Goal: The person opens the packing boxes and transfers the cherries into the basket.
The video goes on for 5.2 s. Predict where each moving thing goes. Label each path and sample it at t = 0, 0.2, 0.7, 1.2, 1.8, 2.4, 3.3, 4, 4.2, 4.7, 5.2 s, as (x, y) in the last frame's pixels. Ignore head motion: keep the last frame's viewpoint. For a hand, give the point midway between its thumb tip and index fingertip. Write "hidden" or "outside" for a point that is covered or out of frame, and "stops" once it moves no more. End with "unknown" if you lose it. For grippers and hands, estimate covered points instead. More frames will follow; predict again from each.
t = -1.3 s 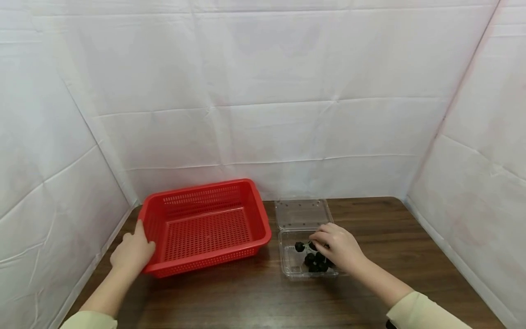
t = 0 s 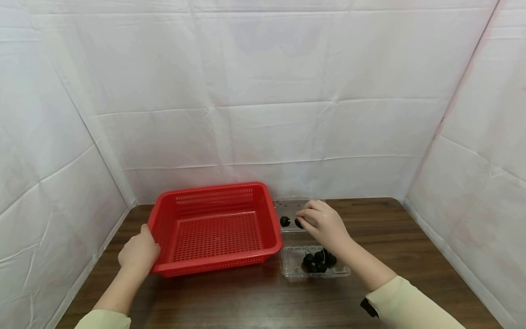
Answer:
pair of dark cherries: (292, 222) (283, 218) (267, 217) (260, 217) (256, 217) (249, 216) (248, 217) (249, 222) (250, 223) (252, 225) (253, 230)
right hand: (298, 216) (289, 213) (273, 207) (266, 207) (261, 206) (255, 203) (254, 206) (254, 212) stops

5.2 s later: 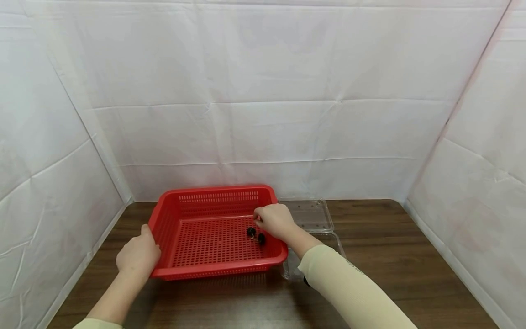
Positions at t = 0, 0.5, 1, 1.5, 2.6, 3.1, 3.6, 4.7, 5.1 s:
right hand: (258, 218) (259, 217) (263, 215) (273, 214) (303, 225) (316, 235) (323, 243) (327, 246) (326, 246)

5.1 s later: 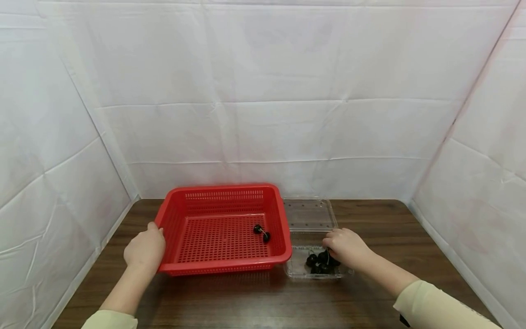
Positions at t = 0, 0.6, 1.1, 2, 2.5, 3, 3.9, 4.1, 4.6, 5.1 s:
pair of dark cherries: (328, 259) (327, 257) (326, 252) (324, 250) (323, 244) (317, 239) (301, 230) (300, 229) (289, 226) (284, 224)
right hand: (330, 245) (331, 244) (331, 240) (334, 238) (332, 231) (327, 225) (310, 216) (308, 214) (299, 212) (292, 211)

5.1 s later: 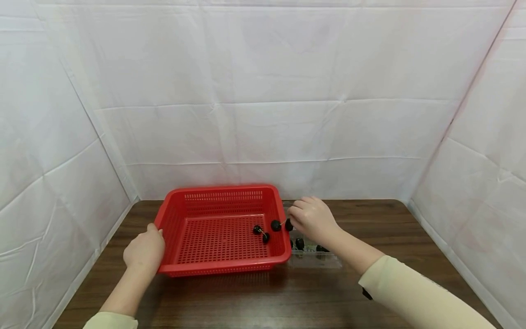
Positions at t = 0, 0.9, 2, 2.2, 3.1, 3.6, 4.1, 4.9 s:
pair of dark cherries: (283, 225) (271, 225) (255, 233) (252, 234) (248, 232) (247, 233) (249, 235) (255, 239)
right hand: (291, 211) (279, 213) (265, 222) (264, 222) (260, 222) (258, 222) (258, 224) (258, 228)

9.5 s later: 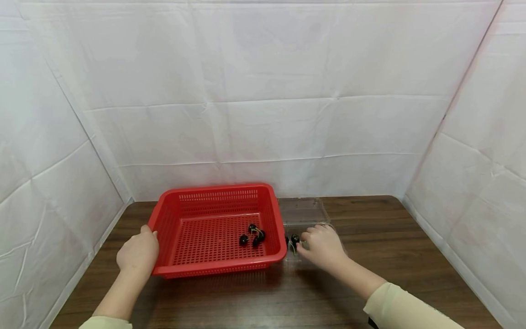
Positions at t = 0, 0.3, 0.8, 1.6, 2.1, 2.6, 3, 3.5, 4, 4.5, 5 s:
pair of dark cherries: (291, 240) (291, 240) (291, 240) (290, 232) (290, 232) (289, 232) (289, 232) (286, 228) (285, 221) (287, 216) (286, 206)
right hand: (303, 241) (300, 243) (297, 240) (295, 243) (298, 244) (298, 242) (300, 241) (300, 233) (303, 224) (303, 217) (301, 206)

